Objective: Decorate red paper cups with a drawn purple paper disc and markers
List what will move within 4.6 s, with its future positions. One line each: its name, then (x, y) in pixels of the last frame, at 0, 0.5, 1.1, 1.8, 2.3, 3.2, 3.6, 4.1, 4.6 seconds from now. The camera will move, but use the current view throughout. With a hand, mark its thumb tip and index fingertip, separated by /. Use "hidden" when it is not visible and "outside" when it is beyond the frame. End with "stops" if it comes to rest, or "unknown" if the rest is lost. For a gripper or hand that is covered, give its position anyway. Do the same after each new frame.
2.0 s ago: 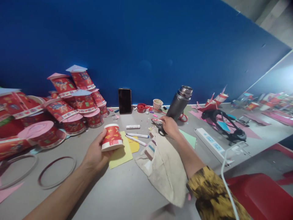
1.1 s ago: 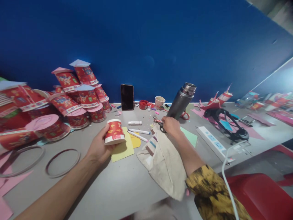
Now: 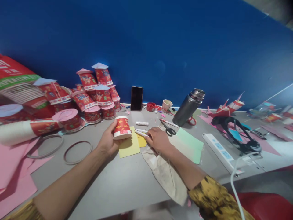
red patterned paper cup: (122, 128) (121, 128) (124, 131) (127, 132) (126, 133) stops
white marker with blue end: (144, 131) (144, 131) (148, 126) (146, 138) (143, 141) stops
left hand: (118, 121)/(125, 122) (117, 121)/(124, 122) (120, 122)/(129, 125) (125, 123)/(130, 127) (127, 123)/(128, 127) (127, 124)/(129, 127) (128, 124)/(130, 126) stops
right hand: (146, 136)/(148, 137) (146, 135)/(148, 136) (150, 127)/(151, 126) (143, 138)/(143, 139) (140, 141)/(139, 142) stops

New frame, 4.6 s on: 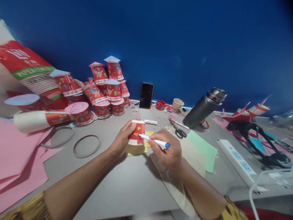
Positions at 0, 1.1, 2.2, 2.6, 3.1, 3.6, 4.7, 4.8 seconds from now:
white marker with blue end: (154, 140) (156, 139) (162, 136) (157, 140) (161, 138) (162, 138) (163, 140) (164, 140)
left hand: (138, 122)/(140, 121) (138, 122)/(141, 121) (135, 123)/(145, 126) stops
right hand: (151, 140)/(149, 142) (152, 138)/(151, 139) (158, 135)/(157, 137) (154, 139)/(152, 140) (158, 137)/(156, 139) (158, 136)/(157, 139) (161, 138)/(158, 141) (161, 137)/(158, 140)

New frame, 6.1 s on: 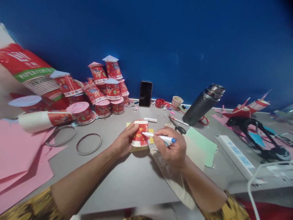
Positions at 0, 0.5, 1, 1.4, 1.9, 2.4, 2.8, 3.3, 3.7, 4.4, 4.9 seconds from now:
white marker with blue end: (158, 137) (158, 140) (162, 135) (163, 135) (164, 134) (165, 136) (165, 136) (164, 139) (164, 137) (163, 141) (163, 138)
left hand: (141, 124)/(144, 124) (141, 125)/(144, 124) (141, 124)/(144, 123) (141, 124)/(145, 122) (139, 123)/(146, 124) (138, 124)/(147, 126) stops
right hand: (156, 135)/(154, 138) (155, 138)/(154, 143) (159, 133)/(157, 137) (160, 132)/(158, 136) (161, 132)/(160, 135) (161, 133)/(161, 138) (161, 133)/(162, 139) (161, 135)/(161, 142) stops

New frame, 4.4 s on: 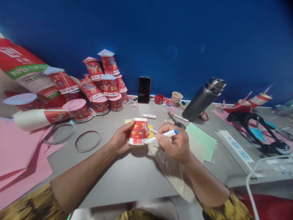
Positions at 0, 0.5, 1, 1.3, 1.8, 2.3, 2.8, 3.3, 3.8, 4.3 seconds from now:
white marker with blue end: (161, 137) (161, 134) (155, 140) (155, 140) (155, 140) (156, 139) (157, 136) (159, 132) stops
left hand: (136, 120)/(146, 123) (136, 120)/(146, 123) (139, 120)/(141, 124) (140, 120)/(140, 124) (142, 121)/(141, 125) (142, 121)/(142, 125) (142, 121)/(143, 125) (143, 122)/(144, 125) (142, 121)/(144, 124) (141, 122)/(146, 123)
right hand: (157, 134)/(159, 140) (157, 132)/(159, 138) (153, 138)/(151, 145) (152, 138)/(151, 144) (152, 137)/(151, 142) (152, 137)/(152, 142) (154, 134)/(152, 137) (154, 131)/(152, 134) stops

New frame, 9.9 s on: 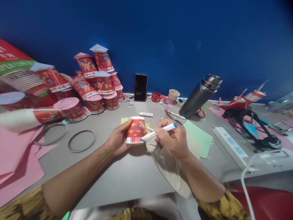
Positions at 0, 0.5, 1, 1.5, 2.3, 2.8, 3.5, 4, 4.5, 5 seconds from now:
white marker with blue end: (159, 132) (158, 131) (161, 127) (157, 134) (165, 123) (156, 133) (155, 132) (155, 132) (154, 137) (153, 137)
left hand: (133, 119)/(143, 122) (133, 119)/(142, 121) (132, 118)/(141, 122) (132, 119)/(139, 121) (131, 118)/(139, 121) (133, 119)/(137, 117) (136, 121)/(138, 119) stops
right hand: (154, 128)/(157, 134) (154, 127)/(156, 133) (156, 125)/(157, 129) (152, 133)/(151, 135) (162, 120)/(160, 123) (152, 132)/(150, 133) (150, 130)/(149, 133) (150, 132)/(149, 134) (148, 135)/(147, 140) (149, 135)/(148, 141)

